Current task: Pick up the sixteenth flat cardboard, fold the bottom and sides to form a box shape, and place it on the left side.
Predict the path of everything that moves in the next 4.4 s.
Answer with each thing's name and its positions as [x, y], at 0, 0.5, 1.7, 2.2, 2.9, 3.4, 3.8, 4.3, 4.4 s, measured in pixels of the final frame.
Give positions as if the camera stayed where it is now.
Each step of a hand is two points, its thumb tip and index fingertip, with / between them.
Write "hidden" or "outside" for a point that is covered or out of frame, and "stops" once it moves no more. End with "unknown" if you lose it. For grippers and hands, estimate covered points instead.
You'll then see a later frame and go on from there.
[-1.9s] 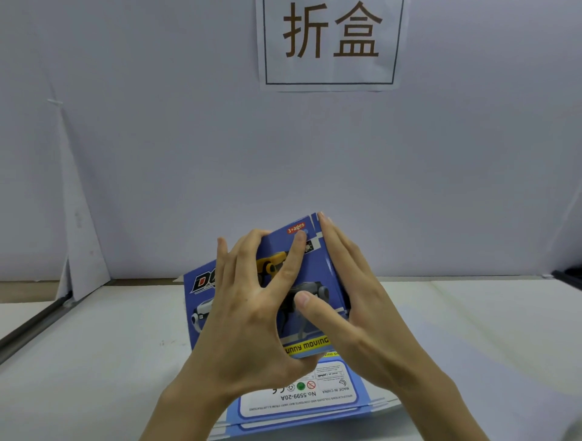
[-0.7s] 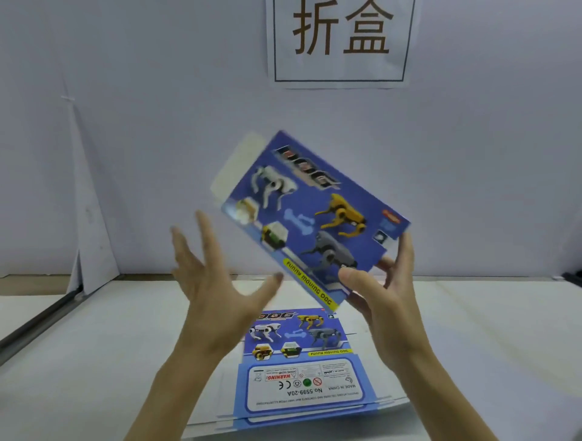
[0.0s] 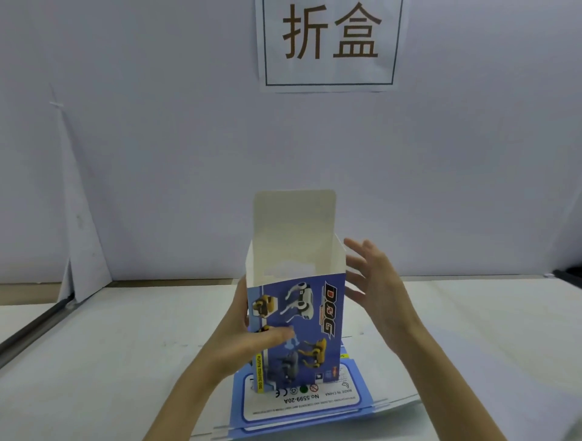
blue toy dog box: [296, 305] [294, 308] [298, 313] [298, 314] [306, 328] [306, 317] [309, 323] [305, 315] [306, 316]
left hand: [294, 331]/[272, 276] [291, 331]/[274, 280] [246, 297]/[243, 261] [297, 328]/[267, 290] [291, 339]/[276, 304] [290, 335]/[278, 297] [291, 339]/[276, 304] [292, 335]/[277, 294] [292, 334]/[277, 294]
right hand: [349, 244]/[336, 240] [335, 277]/[333, 256] [339, 286]/[332, 266] [348, 254]/[339, 244] [312, 271]/[314, 280] [293, 216]/[296, 211] [297, 217]/[301, 221] [294, 194]/[292, 211] [299, 182]/[293, 212]

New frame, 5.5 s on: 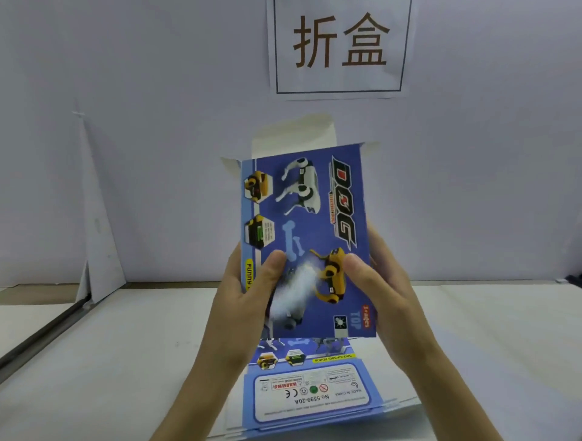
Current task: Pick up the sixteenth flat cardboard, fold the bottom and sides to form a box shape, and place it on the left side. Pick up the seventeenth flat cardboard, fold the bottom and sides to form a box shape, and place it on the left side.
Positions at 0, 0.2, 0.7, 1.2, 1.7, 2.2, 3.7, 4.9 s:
blue toy dog box: [306, 236] [295, 239] [287, 233] [282, 230] [234, 249] [34, 286] stops
blue toy dog box: [309, 373] [309, 373] [309, 373] [309, 373] [309, 373] [309, 373] [289, 256] [295, 275]
left hand: [278, 255]/[279, 242] [263, 252]/[276, 269] [256, 255]/[266, 264] [259, 250]/[266, 257] [186, 290]/[203, 257] [224, 325]/[225, 295] [284, 265]/[291, 255] [275, 267]/[300, 257]
right hand: [347, 259]/[343, 211] [344, 269]/[347, 215] [323, 273]/[346, 206] [331, 271]/[343, 211] [289, 305]/[294, 252] [281, 330]/[278, 304] [312, 278]/[309, 249] [333, 291]/[330, 253]

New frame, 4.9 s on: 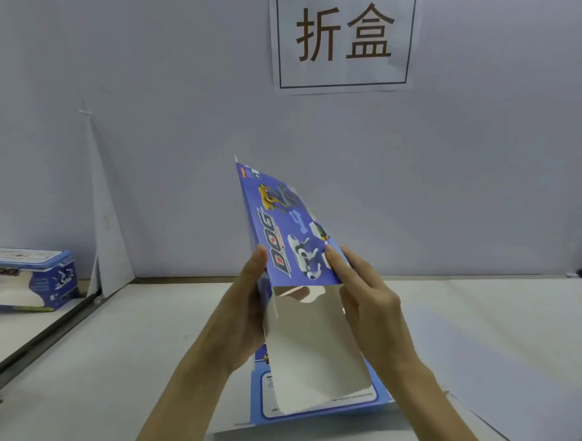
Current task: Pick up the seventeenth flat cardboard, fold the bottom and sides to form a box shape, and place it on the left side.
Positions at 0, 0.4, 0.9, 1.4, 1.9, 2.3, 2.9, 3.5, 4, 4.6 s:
blue toy dog box: [298, 268] [297, 243] [315, 292] [316, 284] [324, 241] [323, 269] [325, 271] [295, 272] [318, 250] [314, 267]
left hand: [278, 260]/[304, 252] [278, 284]/[270, 263] [277, 273]/[274, 270] [273, 265]/[261, 253] [309, 319]/[273, 229] [306, 324]/[288, 243] [301, 235]/[285, 222] [249, 270]/[238, 266] [328, 303]/[259, 203] [311, 338]/[271, 215]
right hand: [337, 285]/[334, 247] [356, 260]/[344, 269] [354, 264]/[344, 259] [358, 260]/[352, 249] [424, 215]/[350, 215] [361, 260]/[345, 248] [374, 255]/[371, 281] [340, 274]/[339, 291] [356, 275]/[348, 274] [398, 243]/[377, 240]

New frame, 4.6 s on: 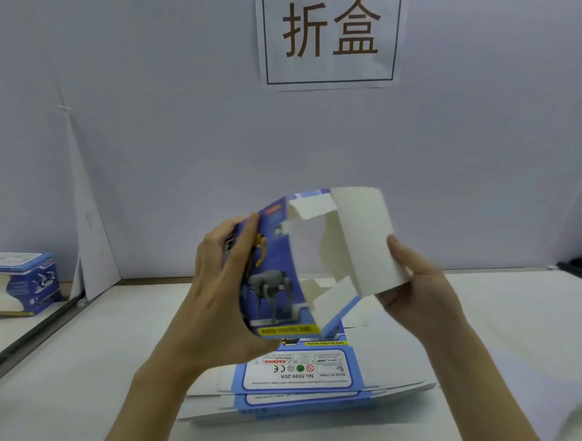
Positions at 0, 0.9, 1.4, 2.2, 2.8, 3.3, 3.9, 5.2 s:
blue toy dog box: [300, 264] [276, 269] [271, 271] [262, 271] [262, 270] [250, 271] [281, 263] [246, 272]
left hand: [298, 335]/[257, 211] [297, 326]/[269, 224] [294, 330]/[268, 223] [313, 322]/[277, 222] [312, 320]/[279, 217] [306, 316]/[269, 218] [320, 335]/[259, 200] [318, 326]/[275, 201]
right hand: [385, 239]/[364, 235] [393, 226]/[385, 208] [380, 234]/[360, 228] [337, 252]/[322, 210] [339, 244]/[324, 200] [294, 282]/[302, 214] [318, 280]/[315, 214] [333, 263]/[312, 197]

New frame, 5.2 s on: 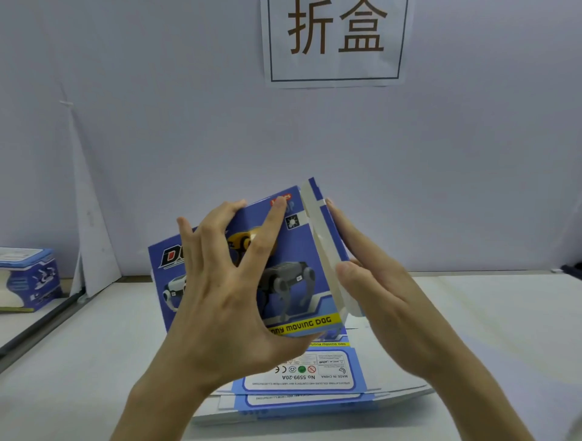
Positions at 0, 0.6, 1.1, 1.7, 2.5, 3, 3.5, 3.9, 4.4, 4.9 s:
blue toy dog box: [250, 271] [261, 279] [255, 276] [311, 219] [305, 309] [299, 310] [301, 312] [304, 315] [306, 327] [303, 312]
left hand: [324, 328]/[280, 199] [333, 337]/[296, 205] [325, 330]/[288, 206] [269, 269]/[230, 231] [298, 339]/[280, 297] [264, 296]/[242, 246] [252, 311]/[249, 267] [302, 340]/[270, 286] [299, 349]/[279, 306] [297, 344]/[278, 304]
right hand: [340, 263]/[319, 195] [311, 284]/[319, 194] [306, 286]/[318, 197] [340, 281]/[338, 253] [372, 280]/[357, 259] [346, 278]/[333, 261] [358, 284]/[343, 259] [358, 234]/[357, 213] [303, 251]/[305, 258] [307, 208]/[303, 198]

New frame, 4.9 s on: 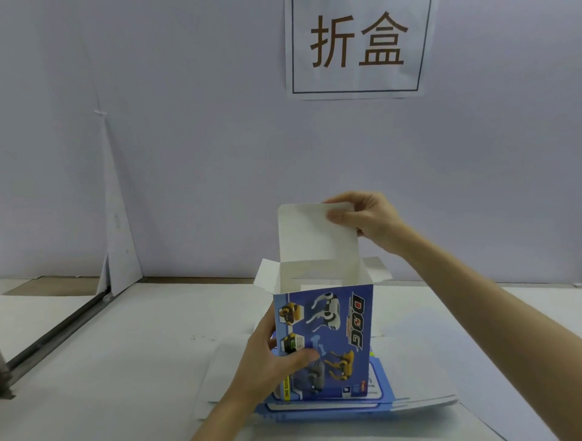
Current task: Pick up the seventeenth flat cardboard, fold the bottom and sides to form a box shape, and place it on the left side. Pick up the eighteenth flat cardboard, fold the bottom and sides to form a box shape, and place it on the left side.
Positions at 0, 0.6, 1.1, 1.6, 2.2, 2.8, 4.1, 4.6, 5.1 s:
blue toy dog box: [323, 318] [323, 322] [316, 288] [331, 216] [340, 225] [280, 255] hidden hidden hidden
blue toy dog box: [326, 403] [326, 403] [326, 403] [326, 403] [326, 403] [326, 403] [325, 363] [333, 252] [338, 261]
left hand: [316, 350]/[297, 310] [318, 350]/[296, 310] [303, 313]/[298, 291] [307, 251]/[315, 248] [315, 246]/[309, 244] [263, 292]/[261, 273] [313, 423]/[317, 413] [297, 270]/[286, 258] [288, 260]/[271, 224]
right hand: [327, 217]/[324, 208] [322, 217]/[318, 215] [372, 265]/[370, 226] [362, 248]/[376, 198] [361, 262]/[357, 225] [323, 273]/[320, 248] [362, 288]/[349, 281] [378, 254]/[468, 205] [385, 258]/[390, 243]

